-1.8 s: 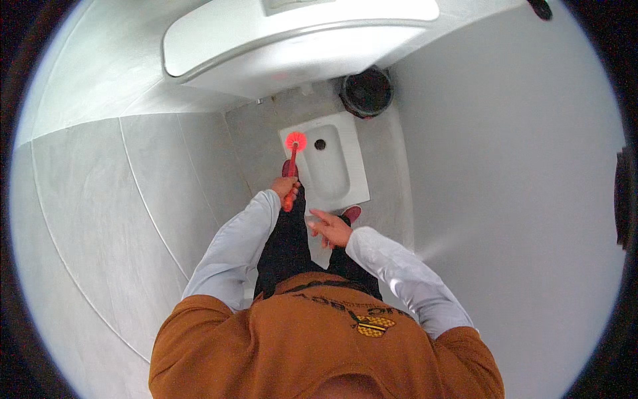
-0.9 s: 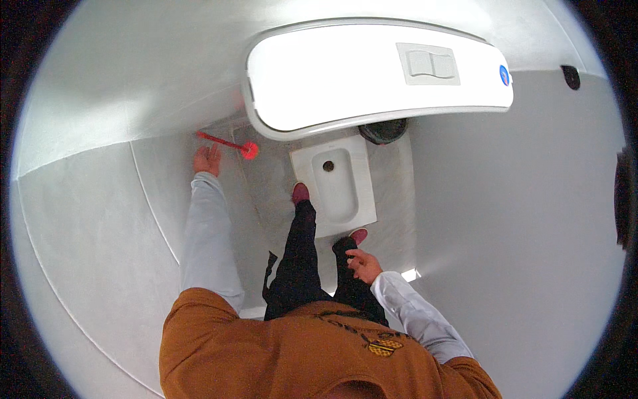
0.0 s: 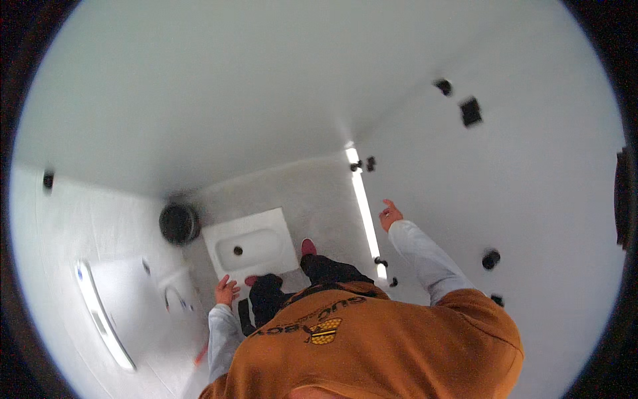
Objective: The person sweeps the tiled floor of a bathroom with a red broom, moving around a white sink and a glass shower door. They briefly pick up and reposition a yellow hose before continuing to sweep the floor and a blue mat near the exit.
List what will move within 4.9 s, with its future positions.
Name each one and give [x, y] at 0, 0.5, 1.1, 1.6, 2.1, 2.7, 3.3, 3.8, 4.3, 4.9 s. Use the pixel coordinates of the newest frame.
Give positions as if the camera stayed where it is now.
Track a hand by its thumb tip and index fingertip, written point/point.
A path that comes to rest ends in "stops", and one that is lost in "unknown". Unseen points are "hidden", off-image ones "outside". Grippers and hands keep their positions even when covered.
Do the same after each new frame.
gray stall door with black knob: [459, 199] [459, 199] [475, 245] [456, 250] [449, 291] [399, 160] [495, 165] [495, 165] [495, 165] hidden
left hand: [232, 282]/[226, 275] [223, 251]/[223, 241] [222, 253]/[223, 245] [224, 266]/[223, 256] [281, 296]/[286, 275] [257, 222]/[249, 220] [337, 259]/[334, 250] [387, 220]/[384, 214] [402, 205]/[399, 200] [435, 165]/[431, 162]
right hand: [382, 215]/[385, 202] [451, 285]/[448, 287] [503, 307]/[507, 313] [447, 315]/[453, 314] [347, 324]/[355, 311] [390, 308]/[387, 298] [444, 284]/[442, 278] [512, 234]/[512, 230] [569, 246]/[571, 241] [555, 208]/[558, 206]

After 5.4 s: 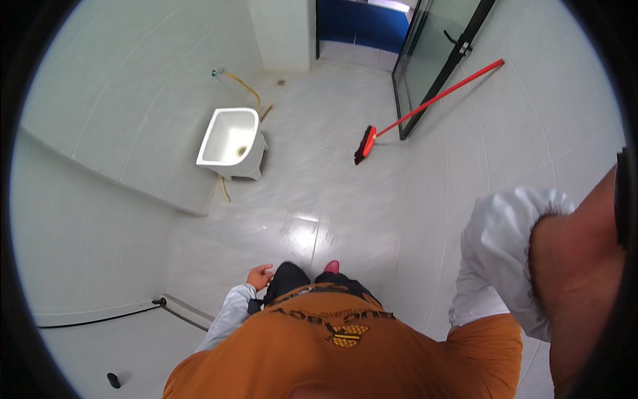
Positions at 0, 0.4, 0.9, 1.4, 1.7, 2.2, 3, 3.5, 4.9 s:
red broom with dark bristles: [424, 106] [424, 106] [424, 106] [424, 106] [450, 105] [441, 76] [358, 89] [366, 67] [272, 187]
left hand: [273, 273]/[272, 267] [272, 247]/[271, 243] [273, 176]/[273, 174] [297, 178]/[295, 189] [322, 163]/[320, 171] [368, 129]/[361, 129] [353, 97]/[354, 93] [360, 83]/[357, 82] [269, 189]/[264, 186]
right hand: [501, 333]/[569, 349] [491, 92]/[523, 37] [438, 7]/outside [479, 105]/[490, 112] [494, 100]/[503, 108] [475, 62]/[475, 70] [384, 26]/[391, 29] outside/[400, 4] [280, 124]/[286, 121]

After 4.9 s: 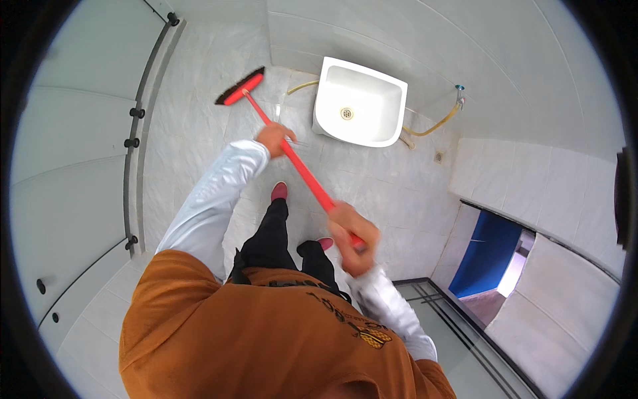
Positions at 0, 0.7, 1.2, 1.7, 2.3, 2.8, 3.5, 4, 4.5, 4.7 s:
red broom with dark bristles: [291, 155] [274, 230] [381, 223] [210, 198] [151, 181] [169, 88] outside outside [277, 2] [280, 16]
left hand: [288, 151]/[293, 145] [278, 213]/[279, 209] [386, 220]/[392, 218] [225, 193]/[224, 189] [166, 174]/[168, 172] [181, 92]/[183, 90] [213, 4]/[216, 1] [264, 12]/[267, 11] [278, 37]/[284, 38] [275, 56]/[280, 58]
right hand: [342, 227]/[345, 237] [356, 299]/[370, 301] [455, 355]/[462, 346] [209, 240]/[233, 250] [119, 186]/[130, 188] [144, 32]/[156, 32] outside outside outside outside

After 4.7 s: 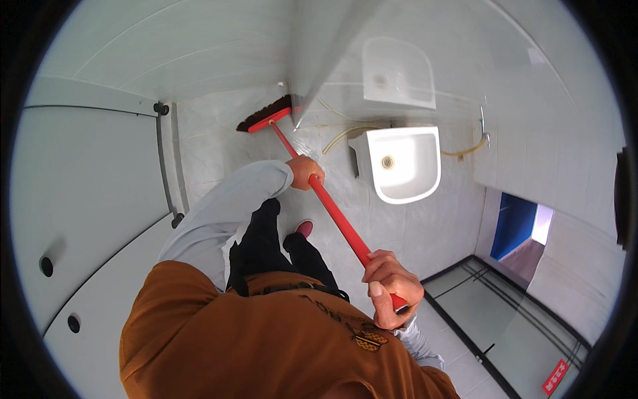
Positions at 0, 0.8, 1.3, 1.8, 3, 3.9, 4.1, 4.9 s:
red broom with dark bristles: [317, 186] [383, 246] [381, 284] [381, 296] [407, 331] [472, 299] [479, 274] [519, 238]
left hand: [312, 184]/[318, 185] [364, 232]/[370, 232] [361, 271]/[365, 271] [364, 277]/[367, 276] [389, 310]/[392, 312] [450, 286]/[452, 288] [460, 256]/[462, 256] [500, 233]/[502, 233]
right hand: [372, 283]/[379, 295] [431, 331]/[426, 339] [444, 356]/[434, 366] [415, 372]/[408, 379] [411, 384]/[402, 384] [485, 341]/[479, 342] [488, 313]/[484, 315] [533, 275]/[529, 279]

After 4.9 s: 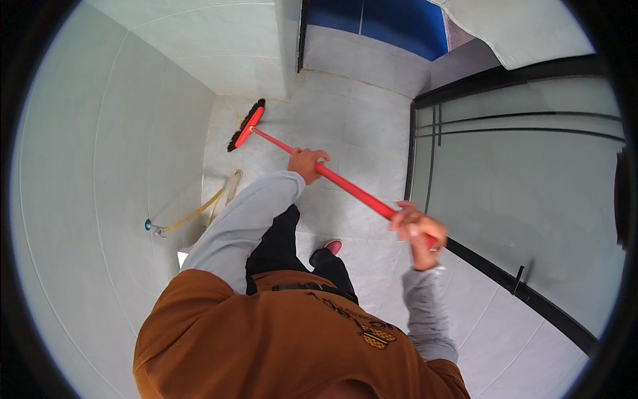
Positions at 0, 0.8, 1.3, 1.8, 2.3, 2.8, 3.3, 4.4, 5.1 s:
red broom with dark bristles: [325, 172] [274, 135] [258, 143] [279, 164] [300, 160] [234, 235] [195, 222] [151, 223] [184, 258]
yellow hose: [207, 204] [207, 204] [207, 204] [207, 204] [207, 204] [207, 204] [210, 213] [227, 174] [228, 233]
left hand: [328, 167]/[331, 162] [276, 137]/[278, 132] [270, 142]/[273, 137] [293, 169]/[292, 163] [322, 163]/[322, 158] [246, 233]/[236, 222] [190, 230]/[189, 226] [219, 188]/[218, 186] [201, 254]/[198, 252]
right hand: [419, 227]/[419, 242] [336, 172]/[342, 185] [322, 195]/[331, 204] [384, 250]/[401, 255] [436, 246]/[452, 247] [447, 215]/[447, 224] [416, 235]/[425, 237] [292, 277]/[268, 285] [234, 232]/[224, 220]

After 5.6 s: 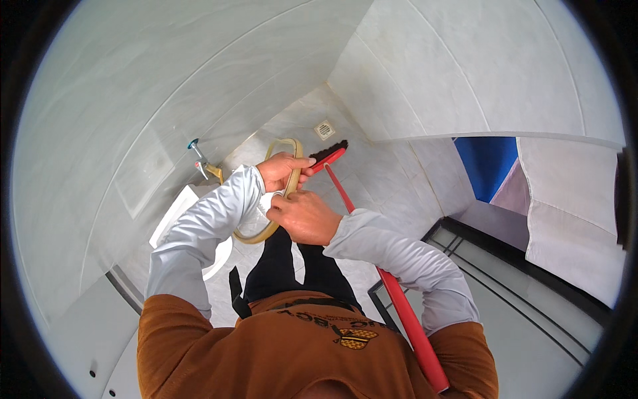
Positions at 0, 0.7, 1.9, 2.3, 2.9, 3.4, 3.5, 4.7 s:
yellow hose: [271, 226] [278, 230] [266, 201] [259, 195] [267, 203] [269, 211] [270, 210] [225, 218]
left hand: [309, 156]/[311, 162] [262, 265]/[266, 264] [207, 183]/[210, 174] [212, 158]/[209, 158] [211, 156]/[210, 155] stops
right hand: [287, 219]/[276, 215] [327, 155]/[320, 144] [349, 142]/[340, 140] [348, 141]/[340, 137] [351, 149]/[340, 149] [352, 159]/[341, 160] [358, 161]/[348, 162] [269, 224]/[273, 236]

